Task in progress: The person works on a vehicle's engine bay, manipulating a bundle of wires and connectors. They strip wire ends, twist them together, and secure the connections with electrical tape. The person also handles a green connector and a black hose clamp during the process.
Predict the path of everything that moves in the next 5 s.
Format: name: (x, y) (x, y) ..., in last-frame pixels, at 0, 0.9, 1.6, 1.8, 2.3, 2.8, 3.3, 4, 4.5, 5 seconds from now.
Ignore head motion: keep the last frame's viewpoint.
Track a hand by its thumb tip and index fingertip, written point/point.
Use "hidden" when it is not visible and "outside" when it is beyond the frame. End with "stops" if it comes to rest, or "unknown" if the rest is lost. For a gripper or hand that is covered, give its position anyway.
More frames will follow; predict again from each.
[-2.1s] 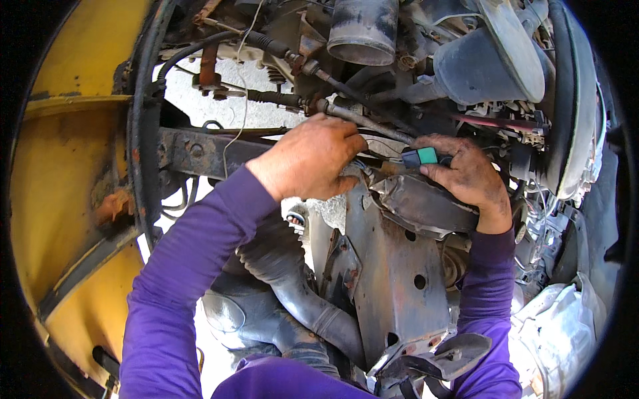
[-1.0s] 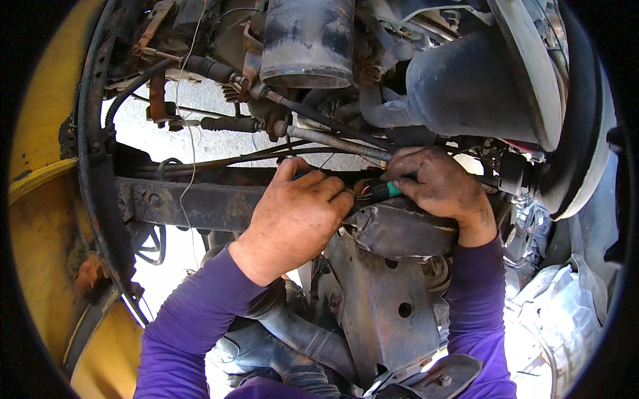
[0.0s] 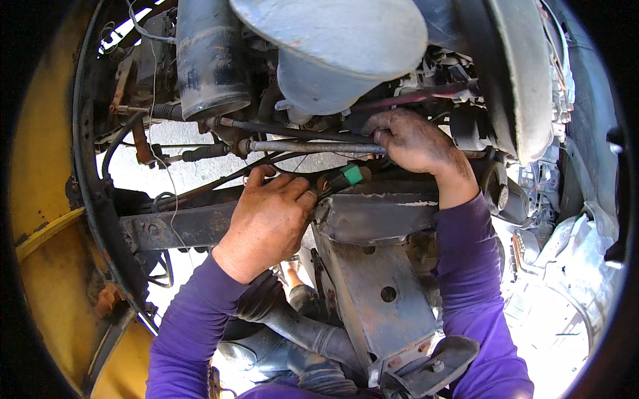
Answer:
green and black connector with wire bundle: (347, 178) (348, 233) (364, 247) (364, 247) (364, 247) (364, 247) (364, 247) (336, 227) (330, 227) (339, 217)
roll of black electrical tape: hidden hidden hidden hidden hidden hidden hidden (365, 393) outside outside
left hand: (299, 218)/(313, 193) (311, 287)/(341, 246) unknown
right hand: (378, 138)/(369, 131) (410, 315)/(397, 278) unknown

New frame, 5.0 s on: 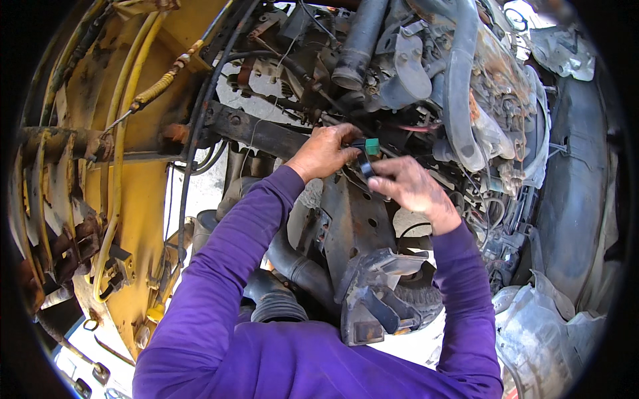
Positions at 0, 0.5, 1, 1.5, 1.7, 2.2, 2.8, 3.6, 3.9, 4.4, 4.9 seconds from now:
green and black connector with wire bundle: (368, 147) (356, 136) (351, 142) (347, 130) (347, 132) (347, 137) (347, 142) (340, 128) (328, 119) (303, 92) (377, 123)
roll of black electrical tape: (366, 169) (350, 162) (348, 159) (342, 145) (330, 127) (327, 128) (345, 105) (335, 143) (348, 136) hidden hidden
left hand: (358, 154)/(358, 133) (339, 143)/(336, 117) (330, 147)/(322, 117) (326, 135)/(316, 104) (327, 137)/(320, 102) (320, 139)/(315, 101) (327, 142)/(328, 99) (321, 133)/(316, 97) (348, 129)/(341, 117) (349, 92)/(336, 99) (368, 127)/(376, 108)
right hand: (373, 182)/(369, 172) (367, 180)/(355, 169) (364, 168)/(354, 164) (353, 161)/(344, 158) (348, 146)/(331, 139) (349, 142)/(332, 140) (359, 117)/(344, 111) (335, 159)/(333, 151) (348, 146)/(350, 133) (391, 148)/(376, 145) (390, 117)/(388, 114)

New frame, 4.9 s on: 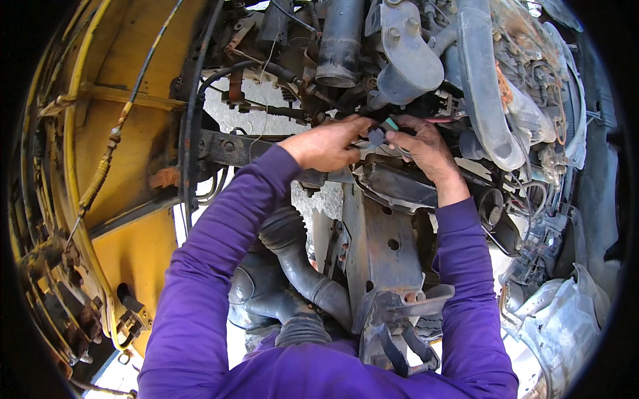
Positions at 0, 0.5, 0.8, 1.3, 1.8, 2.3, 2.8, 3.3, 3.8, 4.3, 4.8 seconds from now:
green and black connector with wire bundle: (386, 127) (385, 135) (377, 131) (384, 132) (373, 132) (372, 133) (379, 139) (393, 160) (411, 221) hidden hidden
roll of black electrical tape: hidden hidden hidden hidden hidden hidden hidden (401, 131) (496, 340) outside outside
left hand: (358, 155)/(368, 124) (351, 137)/(354, 138) (349, 138)/(350, 138) (355, 139)/(361, 136) (349, 133)/(353, 134) (350, 134)/(351, 137) (351, 139)/(358, 142) (357, 171)/(363, 165) (363, 232)/(365, 216) (363, 276)/(366, 253) outside
right hand: (386, 136)/(386, 127) (390, 144)/(391, 132) (380, 133)/(383, 129) (388, 136)/(387, 132) (381, 136)/(379, 130) (378, 136)/(378, 131) (382, 137)/(384, 138) (390, 135)/(393, 124) (500, 336)/(505, 309) outside outside

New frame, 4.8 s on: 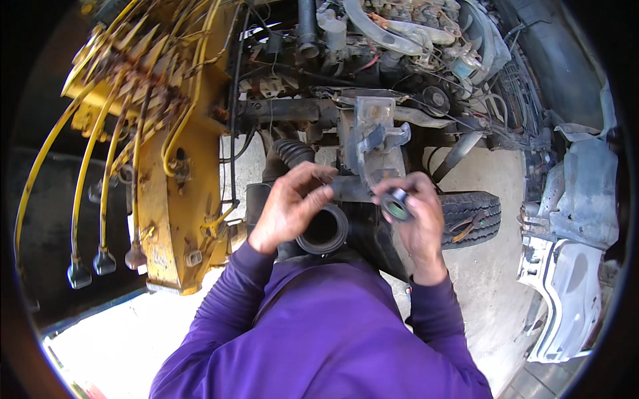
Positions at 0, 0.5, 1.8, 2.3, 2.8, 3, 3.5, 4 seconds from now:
roll of black electrical tape: (396, 205) (320, 248) (325, 284) (324, 290) (308, 286) (303, 281) (303, 313) (292, 149)
left hand: (330, 186)/(332, 167) (301, 275)/(292, 247) (303, 287)/(299, 277) (303, 295)/(302, 287) (287, 291)/(286, 281) (285, 287)/(282, 277) (271, 306)/(275, 302) (274, 152)/(280, 146)
right hand: (416, 196)/(403, 184) (330, 265)/(321, 246) (335, 301)/(331, 276) (331, 307)/(324, 294) (315, 303)/(308, 291) (311, 301)/(304, 286) (316, 332)/(304, 305) (299, 160)/(301, 149)

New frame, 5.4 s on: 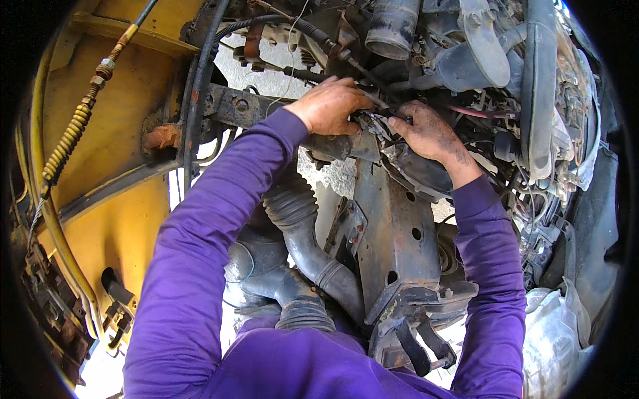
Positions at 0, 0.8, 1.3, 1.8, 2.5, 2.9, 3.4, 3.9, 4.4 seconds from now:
roll of black electrical tape: (399, 120) (398, 131) hidden hidden (399, 142) (356, 170) (368, 155) (369, 143) hidden
left hand: (354, 128)/(372, 104) (355, 132)/(384, 124) (370, 133)/(378, 128) (393, 142)/(376, 124) (371, 133)/(372, 131) (372, 135)/(373, 132) (378, 135)/(381, 135) (376, 135)/(380, 139) (367, 126)/(366, 121)
right hand: (392, 118)/(400, 117) (397, 137)/(401, 129) (391, 135)/(387, 124) (400, 140)/(397, 131) (399, 159)/(402, 147) (361, 186)/(364, 176) (362, 176)/(367, 169) (360, 162)/(367, 151) (369, 150)/(371, 151)

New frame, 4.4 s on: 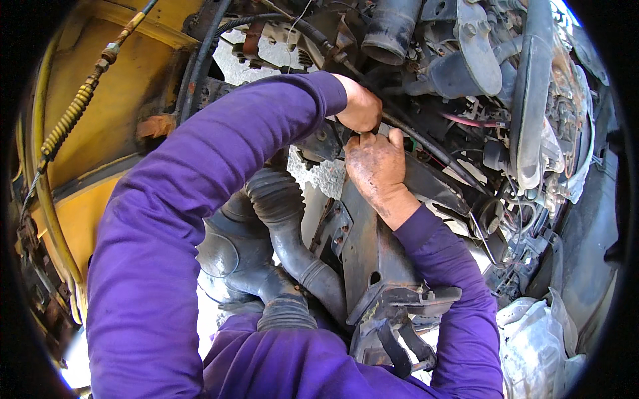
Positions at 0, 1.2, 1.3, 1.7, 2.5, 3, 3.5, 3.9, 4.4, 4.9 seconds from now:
roll of black electrical tape: hidden (384, 112) (383, 118) (403, 132) (347, 148) (353, 153) (356, 151) (360, 154) (353, 146) (350, 142)
left hand: (356, 127)/(355, 122) (369, 142)/(379, 130) (369, 146)/(375, 132) (371, 141)/(365, 137) (345, 152)/(367, 133) (350, 159)/(343, 140) (347, 169)/(354, 154) (360, 172)/(359, 158) (347, 167)/(357, 149) (342, 163)/(354, 147)
right hand: (356, 150)/(358, 151) (385, 120)/(382, 112) (386, 118)/(385, 108) (406, 126)/(409, 119) (365, 167)/(373, 154) (382, 142)/(375, 126) (382, 143)/(376, 133) (368, 141)/(371, 130) stops

